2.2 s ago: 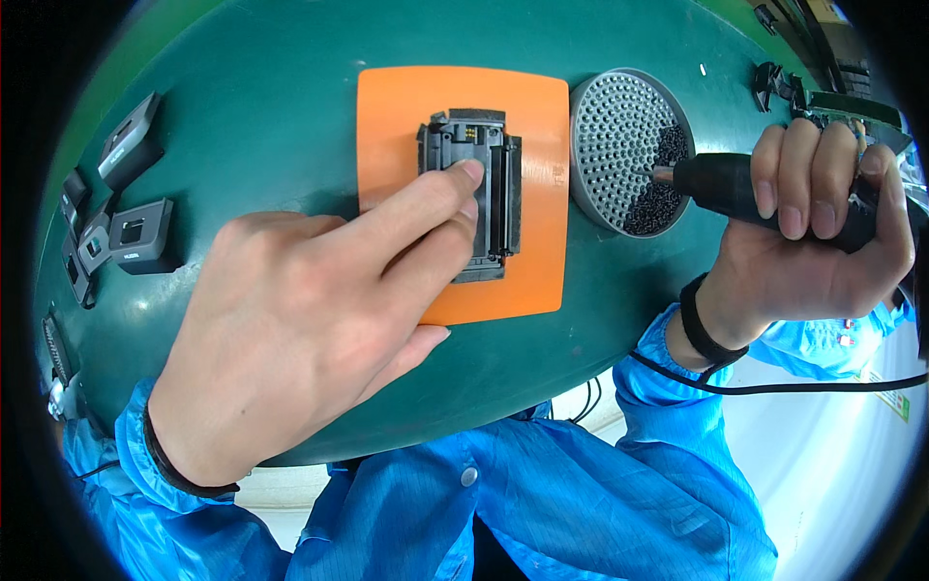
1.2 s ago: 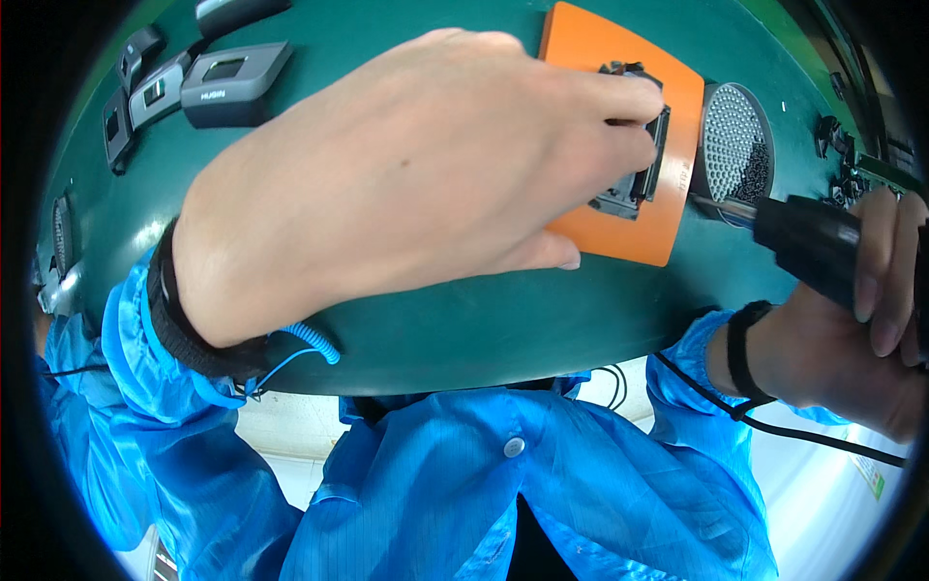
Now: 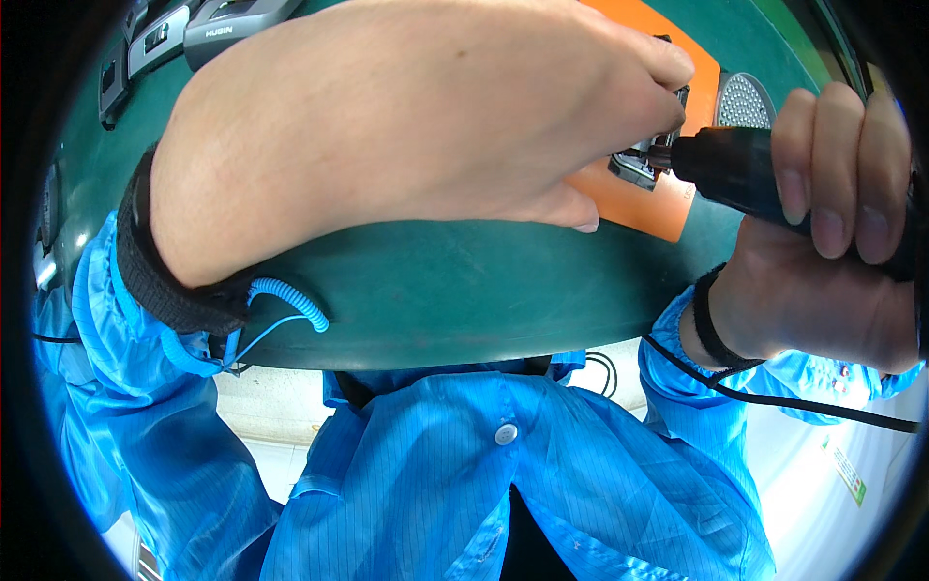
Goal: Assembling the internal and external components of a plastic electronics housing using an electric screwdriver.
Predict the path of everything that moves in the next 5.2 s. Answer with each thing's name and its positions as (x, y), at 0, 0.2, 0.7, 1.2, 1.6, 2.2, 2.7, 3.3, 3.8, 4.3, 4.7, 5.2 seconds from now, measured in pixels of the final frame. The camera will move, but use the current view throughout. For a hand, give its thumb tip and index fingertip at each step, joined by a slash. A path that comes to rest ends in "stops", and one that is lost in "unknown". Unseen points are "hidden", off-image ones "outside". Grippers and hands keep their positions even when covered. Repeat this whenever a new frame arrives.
black electric screwdriver: (787, 180) (783, 179) (764, 183) (866, 215) (847, 223) (837, 218) (804, 119) (792, 103) (798, 103) (895, 156) (891, 349) (879, 465)
assembled black and gray housing: (649, 141) (649, 141) (649, 141) (649, 141) (649, 141) (649, 141) (649, 141) (649, 141) (649, 141) (619, 122) (630, 168) hidden
left hand: (556, 204)/(613, 113) (561, 205)/(608, 114) (553, 212)/(582, 114) (505, 244)/(590, 133) (514, 274)/(565, 141) (480, 245)/(539, 174) (495, 200)/(528, 164) (509, 199)/(533, 169) (523, 203)/(543, 176) (515, 213)/(543, 177) (608, 111)/(598, 94) unknown

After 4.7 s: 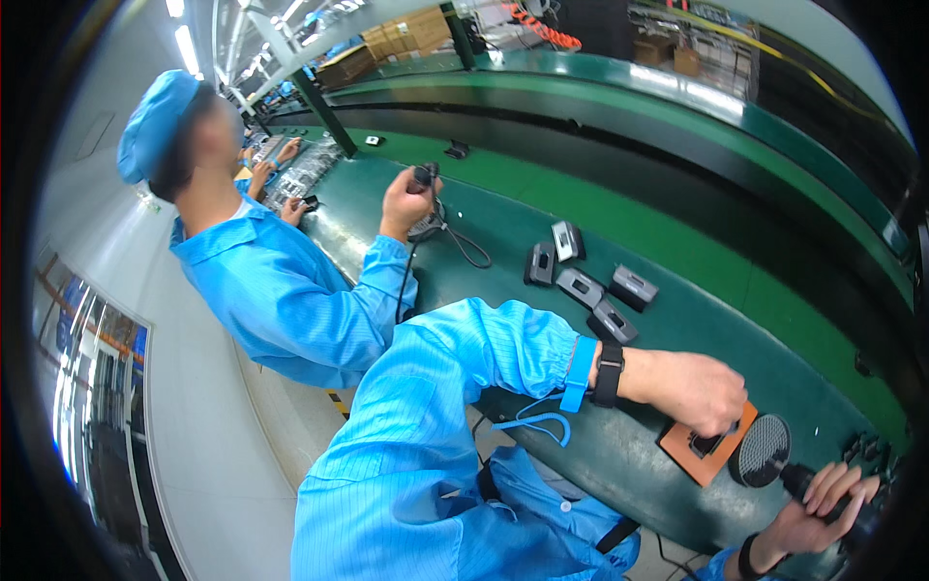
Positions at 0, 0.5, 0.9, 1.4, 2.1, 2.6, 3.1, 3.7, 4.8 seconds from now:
black electric screwdriver: (830, 501) (826, 551) (824, 546) (851, 524) (813, 461) stops
assembled black and gray housing: (711, 433) (713, 250) (746, 257) (746, 257) (746, 257) (746, 257) (746, 257) hidden hidden
black housing body with electronics: hidden outside outside (688, 75) (737, 369) (689, 417) (625, 384) (615, 420) (671, 451)
gray housing cover with window: hidden hidden hidden hidden (741, 407) (702, 421) (709, 426) (704, 438) (742, 426)
left hand: (712, 414)/(711, 407) (703, 251)/(699, 245) outside unknown
right hand: (859, 490)/(847, 495) (834, 524)/(830, 518) (830, 517)/(822, 523) (849, 502)/(850, 508) (751, 456)/(768, 409) (693, 414)/(700, 393) (709, 427)/(699, 412) (694, 441)/(683, 420) (703, 428)/(704, 423)

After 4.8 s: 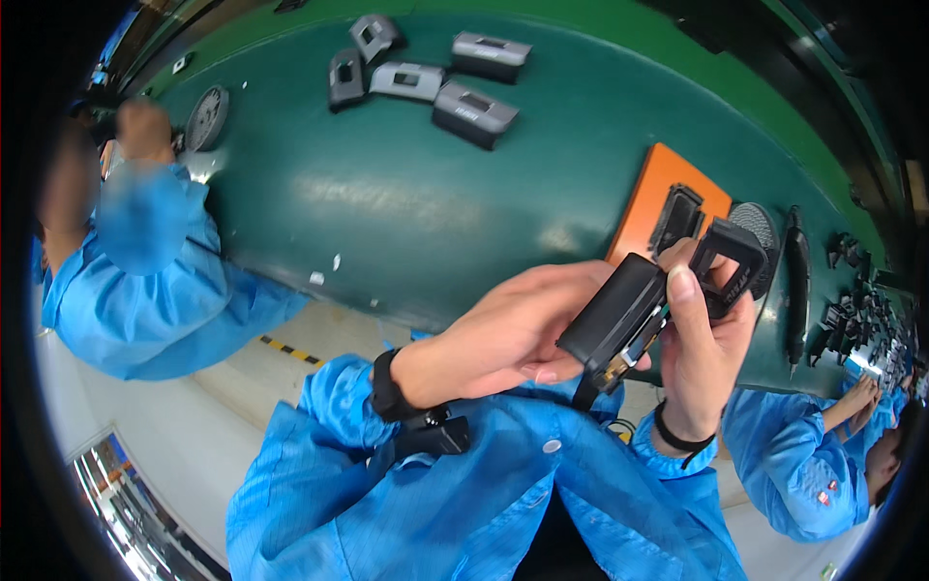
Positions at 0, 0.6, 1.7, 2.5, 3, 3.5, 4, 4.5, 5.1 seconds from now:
black housing body with electronics: (617, 320) (615, 280) (593, 235) (601, 226) (596, 232) (597, 226) (600, 226) (601, 237) (603, 234)
gray housing cover with window: (726, 264) (749, 278) (663, 325) (615, 271) (611, 259) (615, 253) (614, 261) (611, 274) (607, 275)
left hand: (588, 279)/(634, 297) (590, 312)/(603, 260) (580, 287)/(562, 215) (557, 300)/(563, 217) (588, 305)/(564, 227) (583, 301)/(565, 228) (568, 278)/(563, 219) (558, 276)/(575, 225) (536, 271)/(576, 219)
right hand: (661, 271)/(659, 259) (789, 314)/(708, 231) (621, 333)/(665, 321) (635, 290)/(592, 279) (642, 262)/(586, 310) (600, 275)/(580, 297) (622, 284)/(671, 221) (617, 309)/(666, 243) (638, 294)/(673, 241)

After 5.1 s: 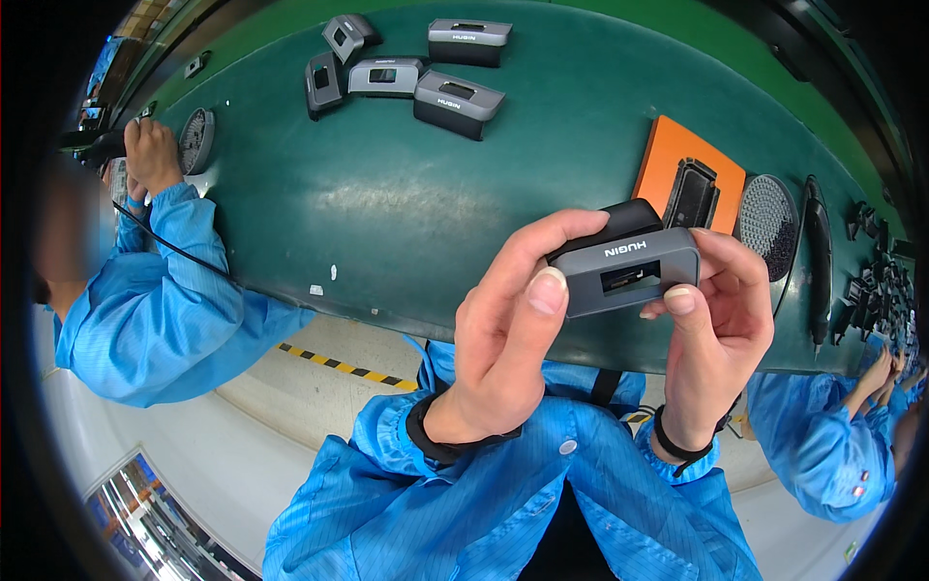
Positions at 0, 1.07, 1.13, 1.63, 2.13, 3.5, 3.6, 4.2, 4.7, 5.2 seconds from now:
black electric screwdriver: (819, 257) (819, 257) (819, 257) (819, 257) (819, 257) (819, 257) (819, 257) (880, 342) (840, 231) (826, 222)
black housing body with electronics: (617, 225) (616, 244) (615, 241) (619, 251) (625, 277) (712, 247) (703, 219) (691, 217) stops
gray housing cover with window: (624, 270) (617, 285) (615, 280) (613, 288) (623, 308) (700, 273) (694, 242) (678, 218) hidden hidden
left hand: (544, 272)/(587, 210) (579, 293)/(602, 231) (576, 289)/(603, 228) (573, 289)/(611, 241) (592, 314)/(589, 212) (657, 262)/(666, 260) (655, 215)/(664, 212) (629, 272)/(677, 223) (615, 286)/(648, 230) (612, 287)/(647, 230)
right hand: (658, 289)/(695, 228) (609, 322)/(668, 245) (606, 318)/(666, 242) (633, 321)/(662, 250) (639, 315)/(669, 235) (741, 331)/(788, 302) (813, 300)/(850, 280) (899, 329)/(892, 311) (909, 250)/(889, 193) (895, 234)/(870, 189)

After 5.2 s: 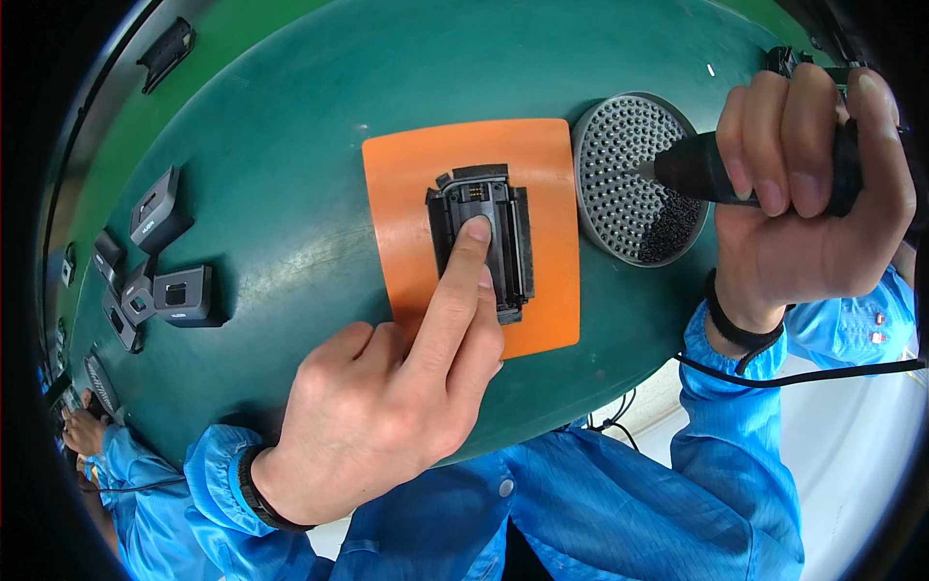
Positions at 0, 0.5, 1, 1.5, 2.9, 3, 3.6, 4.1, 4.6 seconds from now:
black electric screwdriver: (762, 167) (769, 183) (796, 168) (682, 160) (762, 134) (757, 130) (750, 110) (762, 110) (759, 125)
left hand: (447, 370)/(447, 295) (445, 370)/(450, 299) (454, 339)/(455, 310) (456, 333)/(452, 328) (453, 365)/(458, 299) (450, 366)/(458, 299) (455, 362)/(457, 303) (463, 360)/(458, 304) (451, 337)/(458, 309)

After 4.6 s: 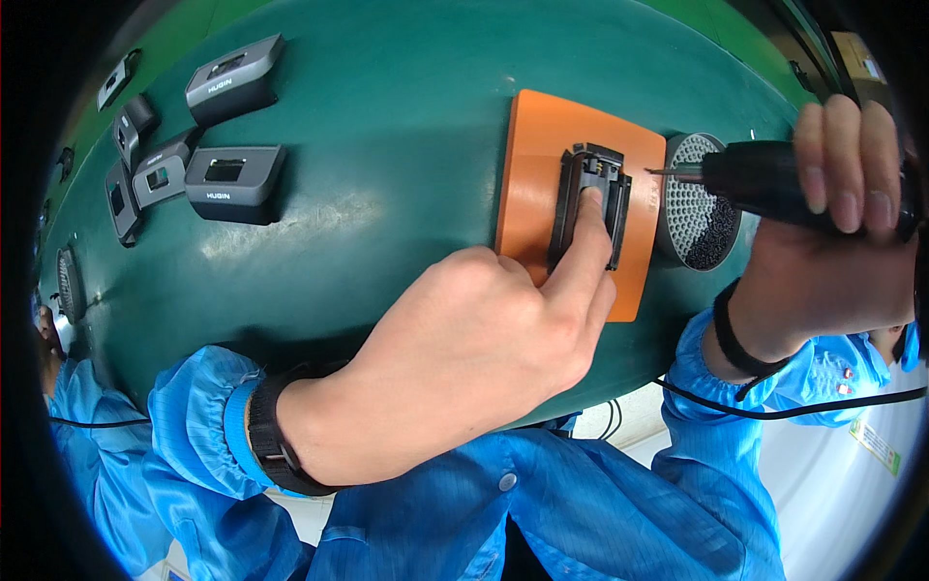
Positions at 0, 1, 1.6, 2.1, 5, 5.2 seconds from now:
black electric screwdriver: (798, 183) (732, 148) (726, 155) (837, 219) (812, 283) (794, 269)
left hand: (515, 296)/(528, 271) (527, 287)/(539, 262) (537, 287)/(550, 259) (513, 305)/(531, 269) (496, 313)/(549, 249) (494, 341)/(549, 261)

